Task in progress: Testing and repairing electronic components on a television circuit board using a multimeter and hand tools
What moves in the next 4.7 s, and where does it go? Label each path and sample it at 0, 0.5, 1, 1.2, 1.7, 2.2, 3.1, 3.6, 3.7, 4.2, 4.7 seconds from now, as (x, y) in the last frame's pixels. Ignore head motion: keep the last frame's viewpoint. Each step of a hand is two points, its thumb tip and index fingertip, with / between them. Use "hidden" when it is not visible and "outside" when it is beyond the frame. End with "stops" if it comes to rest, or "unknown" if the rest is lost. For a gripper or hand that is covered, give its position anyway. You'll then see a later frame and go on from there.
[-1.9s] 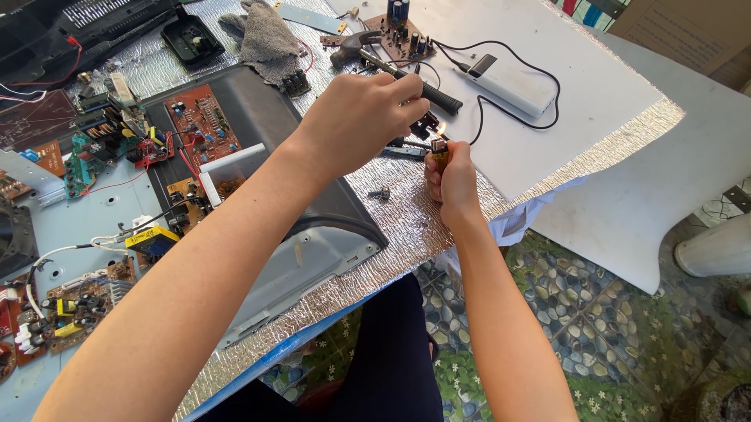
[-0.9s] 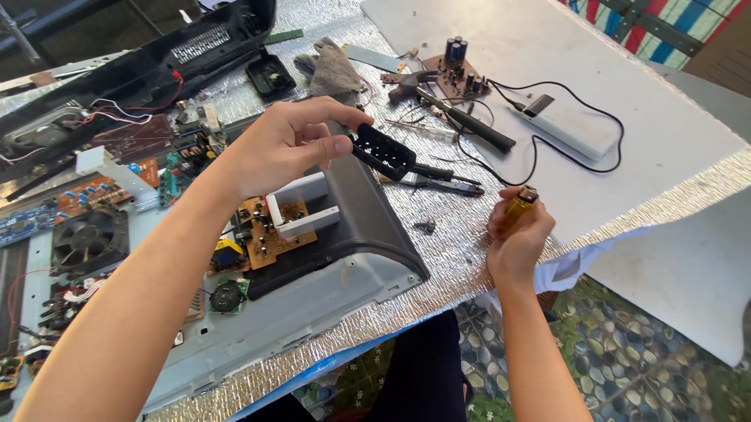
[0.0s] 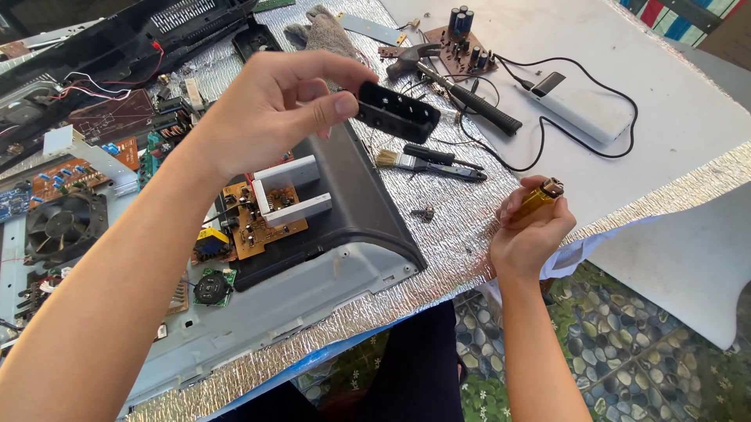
black plastic socket housing: (397, 114) hidden hidden hidden hidden hidden (176, 401) outside outside outside outside
yellow lighter: (534, 203) (534, 204) (536, 205) (538, 207) (534, 209) (533, 213) (500, 210) (517, 215) (516, 215) (525, 218) (521, 221)
left hand: (355, 109)/(370, 85) (421, 174)/(434, 158) (404, 162)/(427, 166) (404, 163)/(428, 167) (413, 162)/(438, 167) (434, 167)/(458, 157) outside outside outside outside outside
right hand: (562, 197)/(527, 182) (573, 201)/(529, 181) (578, 200)/(531, 184) (580, 202)/(534, 187) (579, 208)/(533, 190) (577, 209)/(530, 192) (505, 203)/(491, 195) (525, 202)/(509, 192) (524, 205)/(506, 194) (536, 209)/(517, 194) (532, 210)/(513, 197)

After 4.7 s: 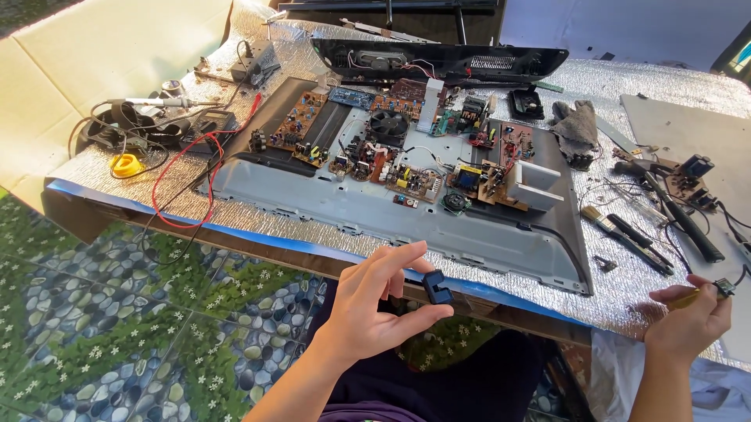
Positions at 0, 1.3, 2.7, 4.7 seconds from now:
black plastic socket housing: (437, 287) (439, 310) (411, 250) (297, 57)
left hand: (449, 309)/(424, 248) (433, 330)/(439, 305) (392, 280)/(409, 267) unknown

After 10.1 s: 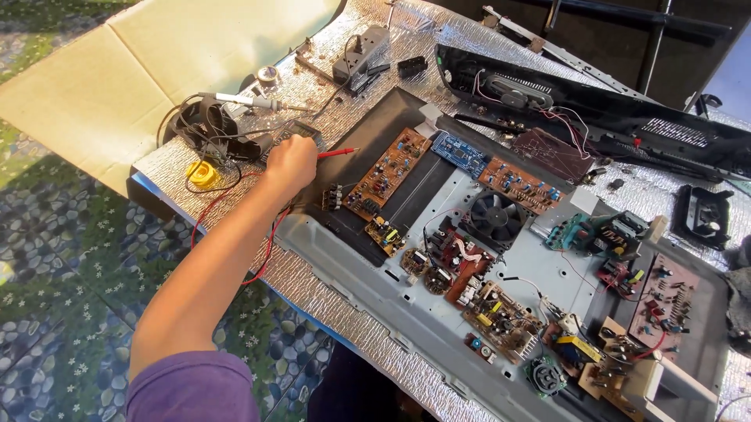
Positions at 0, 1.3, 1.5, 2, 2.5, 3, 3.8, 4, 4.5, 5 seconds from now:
red multimeter probe: (332, 154) (462, 229) (549, 371) (546, 365) (501, 300) (515, 312) (503, 312) stops
black multimeter probe: hidden hidden hidden outside outside (550, 354) (519, 342) stops
left hand: (304, 164)/(301, 166) (446, 296)/(443, 287) outside (477, 394)/(495, 415) (484, 357)/(521, 350) (503, 320)/(521, 304) (486, 323)/(508, 308) (485, 325)/(506, 310) stops

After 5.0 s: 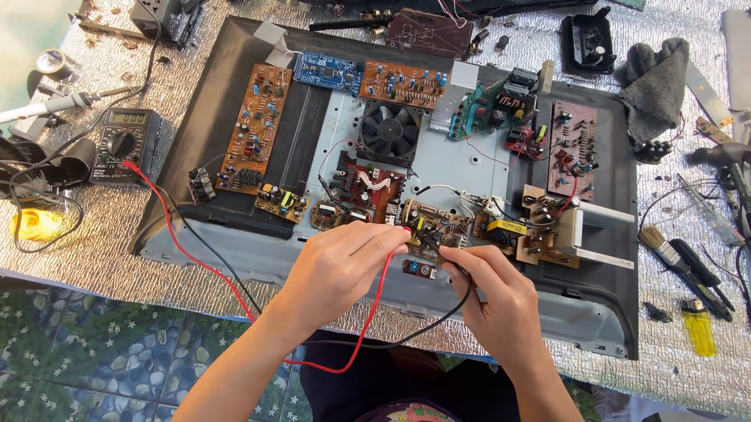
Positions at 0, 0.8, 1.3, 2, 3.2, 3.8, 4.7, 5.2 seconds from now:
red multimeter probe: (405, 233) (348, 176) (340, 134) (339, 153) (360, 161) (362, 147) (308, 164) (323, 174)
black multimeter probe: (438, 249) (408, 177) (387, 154) (374, 160) (389, 155) (388, 158) (347, 181) (349, 186)
left hand: (397, 258)/(405, 235) (345, 174)/(352, 161) (328, 141)/(332, 137) (321, 158)/(316, 149) (354, 140)/(351, 132) (351, 139)/(350, 134) (296, 172)/(285, 177) (315, 184)/(298, 177)
right hand: (450, 269)/(445, 251) (425, 196)/(424, 184) (405, 154)/(398, 148) (391, 162)/(389, 157) (397, 160)/(394, 150) (396, 161)/(396, 158) (348, 186)/(348, 183) (345, 196)/(343, 189)

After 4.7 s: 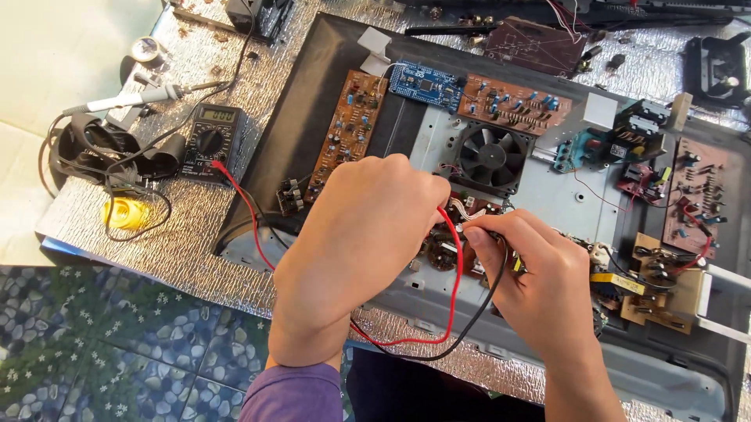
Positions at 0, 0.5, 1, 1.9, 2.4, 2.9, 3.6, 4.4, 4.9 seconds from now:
red multimeter probe: (440, 210) (446, 217) (448, 214) (474, 217) (479, 220) (473, 232) (477, 238) (523, 272) (521, 273)
black multimeter probe: (472, 229) (469, 231) (468, 234) (504, 245) (494, 244) (497, 250) (506, 254) (560, 269) (559, 269)
left hand: (425, 218)/(411, 221) (436, 227)/(417, 216) (443, 223)/(420, 210) (471, 226)/(448, 215) (476, 223)/(457, 220) (471, 237)/(460, 235) (480, 241)/(460, 238) (517, 257)/(522, 251) (515, 255)/(519, 245)
right hand: (474, 235)/(473, 230) (464, 242)/(461, 233) (462, 241)/(459, 235) (524, 244)/(524, 241) (509, 244)/(510, 241) (504, 252)/(505, 248) (522, 252)/(524, 250) (573, 278)/(579, 275) (560, 276)/(565, 268)

